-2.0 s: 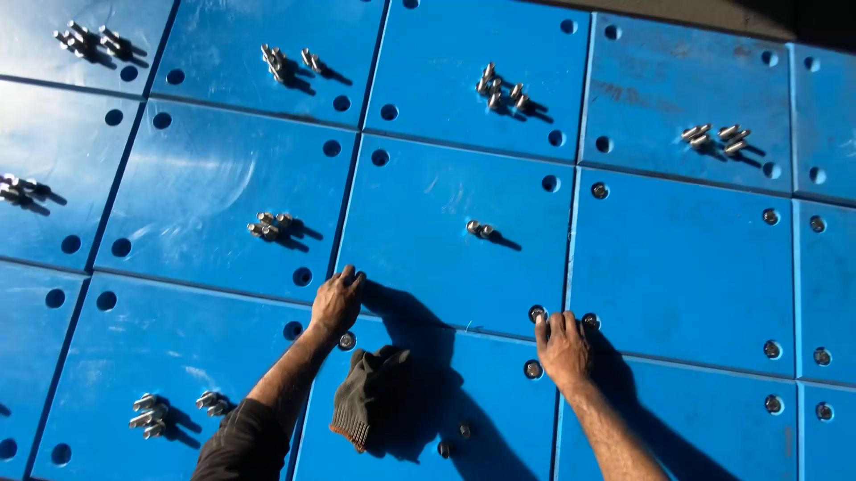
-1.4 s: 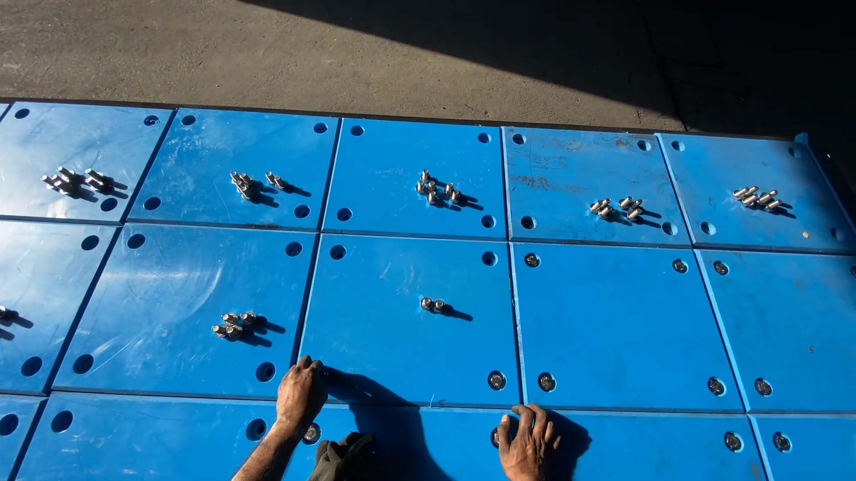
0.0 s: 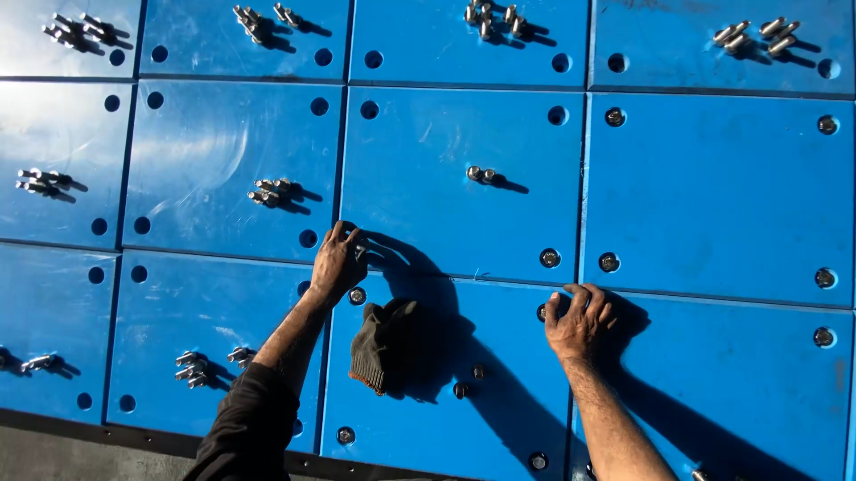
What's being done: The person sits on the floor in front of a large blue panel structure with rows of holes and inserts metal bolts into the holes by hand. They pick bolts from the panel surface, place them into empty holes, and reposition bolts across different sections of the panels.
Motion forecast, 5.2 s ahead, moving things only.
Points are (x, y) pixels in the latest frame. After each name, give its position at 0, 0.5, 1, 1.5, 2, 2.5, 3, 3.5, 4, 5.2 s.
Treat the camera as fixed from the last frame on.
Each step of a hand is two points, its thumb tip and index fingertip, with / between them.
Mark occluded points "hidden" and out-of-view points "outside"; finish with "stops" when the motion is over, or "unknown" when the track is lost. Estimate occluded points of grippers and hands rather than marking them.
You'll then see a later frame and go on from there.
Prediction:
steel hex bolt: (473, 172) (473, 172) (473, 172) (473, 172) (423, 147) (402, 138) (383, 129) (366, 121) hidden (371, 118)
left hand: (362, 251)/(363, 232) (355, 267)/(360, 257) (364, 258)/(358, 245) (400, 239)/(399, 226) (433, 151)/(424, 150) (361, 120)/(361, 108) (367, 118)/(364, 115) (357, 128)/(365, 116) (366, 119)/(362, 118) (373, 120)/(362, 107)

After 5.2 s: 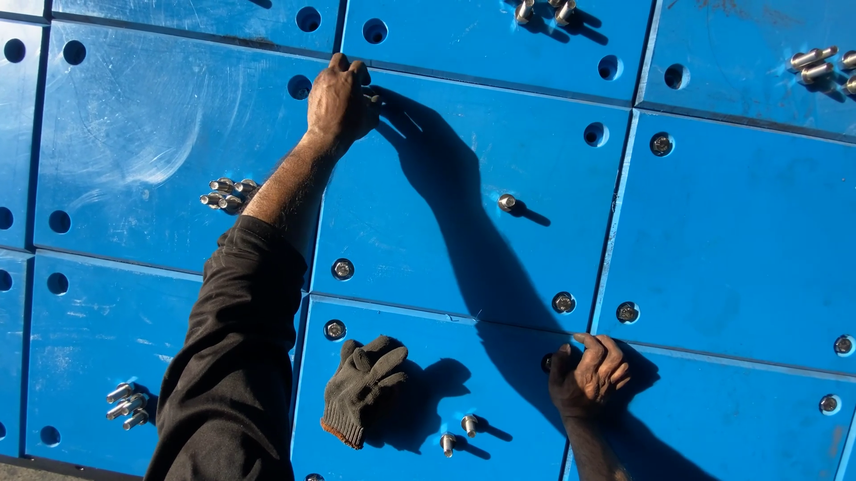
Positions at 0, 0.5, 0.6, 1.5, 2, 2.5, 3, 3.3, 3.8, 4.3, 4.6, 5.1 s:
steel hex bolt: (508, 203) (508, 203) (508, 203) (508, 203) (538, 155) hidden hidden hidden (615, 122) stops
left hand: (374, 102)/(361, 82) (360, 112)/(370, 91) (370, 102)/(360, 91) (435, 149)/(434, 129) (545, 164)/(536, 151) (598, 119)/(601, 111) (596, 131)/(587, 117) (594, 123)/(592, 115) (603, 123)/(599, 115) (594, 129)/(607, 108) (587, 141)/(617, 120) (590, 129)/(610, 120)

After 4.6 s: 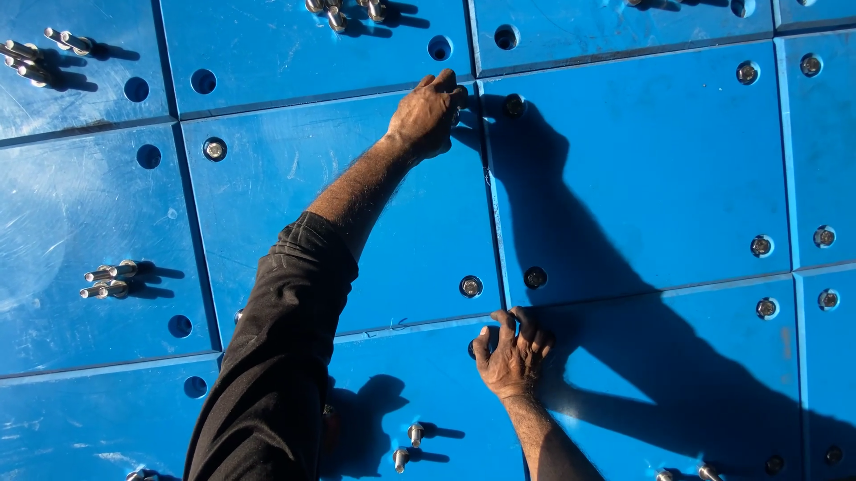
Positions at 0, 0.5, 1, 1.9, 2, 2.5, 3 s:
left hand: (444, 130)/(463, 101) (441, 118)/(456, 104) (455, 114)/(453, 99) (448, 102)/(456, 85) (447, 106)/(451, 86) (451, 106)/(456, 89) (452, 107)/(461, 111)

